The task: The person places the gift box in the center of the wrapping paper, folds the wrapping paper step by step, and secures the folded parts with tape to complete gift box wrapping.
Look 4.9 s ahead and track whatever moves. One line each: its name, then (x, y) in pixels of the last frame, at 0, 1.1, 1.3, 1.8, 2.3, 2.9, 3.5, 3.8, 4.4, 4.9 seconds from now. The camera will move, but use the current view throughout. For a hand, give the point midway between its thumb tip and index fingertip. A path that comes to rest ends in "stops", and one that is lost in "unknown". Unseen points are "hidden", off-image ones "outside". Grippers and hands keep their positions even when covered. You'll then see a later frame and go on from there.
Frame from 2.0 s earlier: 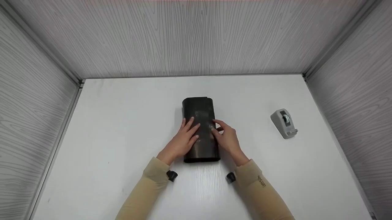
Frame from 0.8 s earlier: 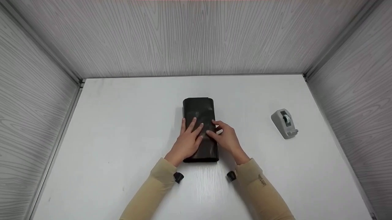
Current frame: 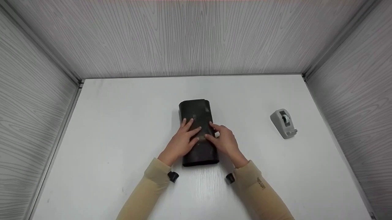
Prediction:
right hand: (205, 126) (204, 126) (204, 126) (205, 127) (207, 126) (244, 125) (292, 124) (291, 123) (283, 127) (280, 131)

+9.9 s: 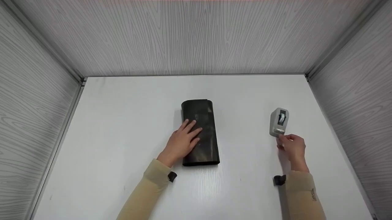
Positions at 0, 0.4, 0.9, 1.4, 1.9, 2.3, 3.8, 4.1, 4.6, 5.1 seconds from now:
piece of clear tape: (279, 134) (279, 136) (250, 135) (221, 131) (209, 121) stops
right hand: (278, 134) (276, 137) (248, 136) (219, 131) (207, 121) (206, 120) (212, 118) (213, 122) (211, 127) (207, 132)

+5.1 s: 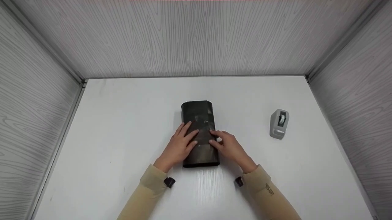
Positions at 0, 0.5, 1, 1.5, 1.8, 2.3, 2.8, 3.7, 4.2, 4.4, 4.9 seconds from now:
black wrapping paper: (200, 133) (200, 133) (202, 127) (202, 126) (202, 126) (202, 126) (202, 124) stops
left hand: (195, 133) (190, 134) (192, 129) (191, 127) (192, 128) (192, 129) (192, 126) (192, 125) (193, 125) (193, 126) (196, 125)
right hand: (207, 134) (207, 133) (208, 127) (209, 126) (209, 128) (209, 128) (209, 126) stops

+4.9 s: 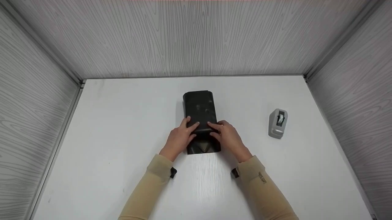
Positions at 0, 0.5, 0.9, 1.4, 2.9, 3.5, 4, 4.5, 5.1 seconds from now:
right hand: (207, 124) (214, 128) (216, 133) (214, 133) (216, 138) (219, 140) (218, 143) (216, 131) (218, 142)

